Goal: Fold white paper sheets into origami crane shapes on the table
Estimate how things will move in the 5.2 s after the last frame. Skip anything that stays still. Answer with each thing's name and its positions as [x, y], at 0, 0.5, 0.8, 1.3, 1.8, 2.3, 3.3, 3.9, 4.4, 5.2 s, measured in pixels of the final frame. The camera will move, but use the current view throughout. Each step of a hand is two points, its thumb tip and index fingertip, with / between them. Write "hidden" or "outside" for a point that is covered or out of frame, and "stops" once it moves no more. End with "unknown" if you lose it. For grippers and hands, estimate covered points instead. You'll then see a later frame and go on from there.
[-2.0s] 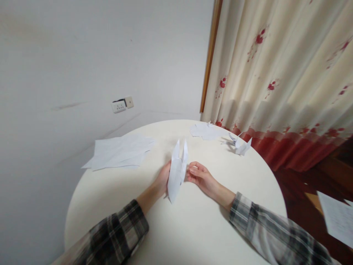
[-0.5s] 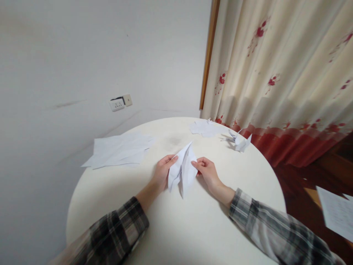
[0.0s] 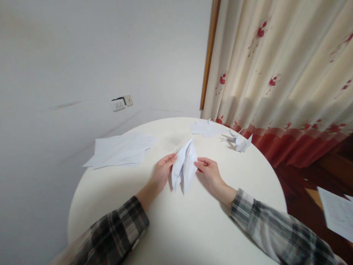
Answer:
creased white origami paper: [185, 167] [188, 163] [188, 162] [184, 159] [187, 163] [187, 165] [184, 169] [184, 171] [185, 171] [186, 165]
left hand: [178, 158]/[178, 156] [181, 160]/[181, 159] [185, 161]/[185, 158] [181, 158]/[182, 159] [186, 161]/[186, 163] [186, 162]/[185, 165] [186, 163]/[184, 166] [187, 165]/[187, 162] [186, 164]/[183, 162] [184, 161]/[177, 160]
right hand: [194, 162]/[195, 162] [197, 160]/[199, 159] [195, 161]/[197, 159] [195, 162]/[196, 160] [193, 165]/[198, 164] [195, 163]/[194, 158] [193, 167]/[196, 163] [192, 171]/[193, 165] [194, 169]/[194, 165] [195, 162]/[194, 166]

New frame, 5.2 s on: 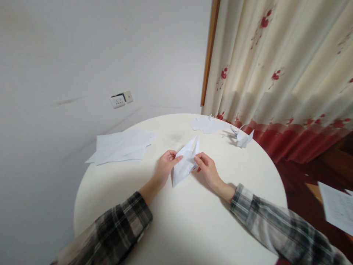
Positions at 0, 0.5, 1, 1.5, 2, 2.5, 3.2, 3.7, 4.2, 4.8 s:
creased white origami paper: [185, 161] [183, 162] [186, 156] [183, 154] [184, 154] [184, 155] [185, 157] [186, 157] stops
left hand: [183, 157]/[177, 156] [182, 156]/[176, 158] [176, 157]/[182, 154] [189, 162]/[190, 164] [188, 162]/[187, 169] [188, 161]/[187, 165] [178, 155]/[183, 155] [186, 160]/[186, 156] [185, 164]/[182, 152] [186, 161]/[186, 148]
right hand: [194, 158]/[194, 162] [191, 161]/[194, 170] [200, 156]/[195, 157] [194, 159]/[195, 159] [196, 158]/[196, 160] [198, 158]/[193, 156] [198, 159]/[193, 157] [201, 159]/[198, 161] [202, 163]/[196, 166] [202, 158]/[202, 161]

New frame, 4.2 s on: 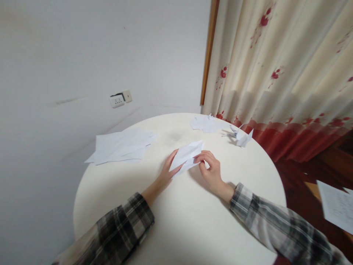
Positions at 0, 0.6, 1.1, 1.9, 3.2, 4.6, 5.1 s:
creased white origami paper: [186, 157] [187, 154] [188, 164] [186, 168] [192, 167] [173, 164] [175, 161]
left hand: [184, 163]/[182, 151] [186, 160]/[185, 147] [188, 164]/[190, 150] [184, 161]/[184, 150] [185, 160]/[185, 154] unknown
right hand: [202, 163]/[196, 165] [201, 158]/[201, 161] [196, 161]/[199, 160] [197, 165]/[198, 164] [200, 159]/[196, 155] [194, 159]/[193, 157] [198, 159]/[201, 159]

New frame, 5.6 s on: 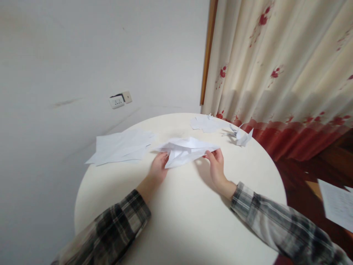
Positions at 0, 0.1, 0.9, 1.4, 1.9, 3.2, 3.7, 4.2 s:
creased white origami paper: [185, 151] [186, 149] [184, 146] [187, 149] [187, 154] [179, 164] [185, 170] [188, 181]
left hand: [168, 153]/[167, 152] [168, 152]/[167, 151] [164, 152]/[161, 154] [162, 153]/[155, 147] [180, 157]/[185, 161] [195, 178]/[189, 158] [199, 189]/[197, 171] [188, 167]/[192, 166]
right hand: [208, 151]/[208, 148] [209, 151]/[209, 148] [210, 151]/[212, 154] [210, 151]/[212, 155] [209, 151]/[211, 154] [203, 154]/[208, 155] [193, 164]/[190, 164] [194, 162]/[191, 164]

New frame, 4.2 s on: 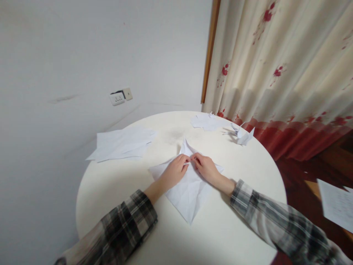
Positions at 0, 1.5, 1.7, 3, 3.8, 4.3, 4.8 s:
creased white origami paper: [187, 179] [192, 173] [190, 170] [196, 169] [191, 171] stops
left hand: [188, 165]/[191, 164] [188, 165]/[191, 159] [187, 163]/[187, 161] [187, 162]/[185, 162] [187, 165]/[184, 153] [183, 160]/[178, 150] [178, 157]/[173, 148]
right hand: [193, 160]/[191, 162] [196, 161]/[191, 152] [191, 165]/[186, 160] [200, 155]/[196, 145] [196, 160]/[199, 148] [199, 158]/[203, 145] [200, 157]/[204, 144]

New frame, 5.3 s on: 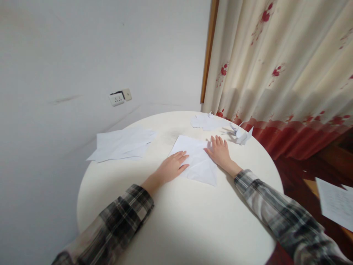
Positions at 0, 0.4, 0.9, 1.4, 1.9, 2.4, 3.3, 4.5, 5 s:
creased white origami paper: [194, 159] [193, 157] [193, 157] [193, 157] [193, 156] [192, 156] [189, 158] [180, 155] [121, 134]
left hand: [188, 166]/[189, 157] [191, 170]/[188, 153] [188, 176]/[188, 153] [181, 159]/[186, 152] [181, 158]/[186, 151] [187, 169]/[186, 152] [186, 160]/[186, 150] [168, 146]/[170, 146] [121, 141]/[111, 136]
right hand: [205, 148]/[211, 137] [191, 161]/[189, 148] [191, 164]/[188, 152] [190, 166]/[186, 158] [186, 174]/[180, 164] [194, 158]/[192, 152] [189, 168]/[190, 153] [189, 170]/[183, 163] [189, 168]/[186, 159]

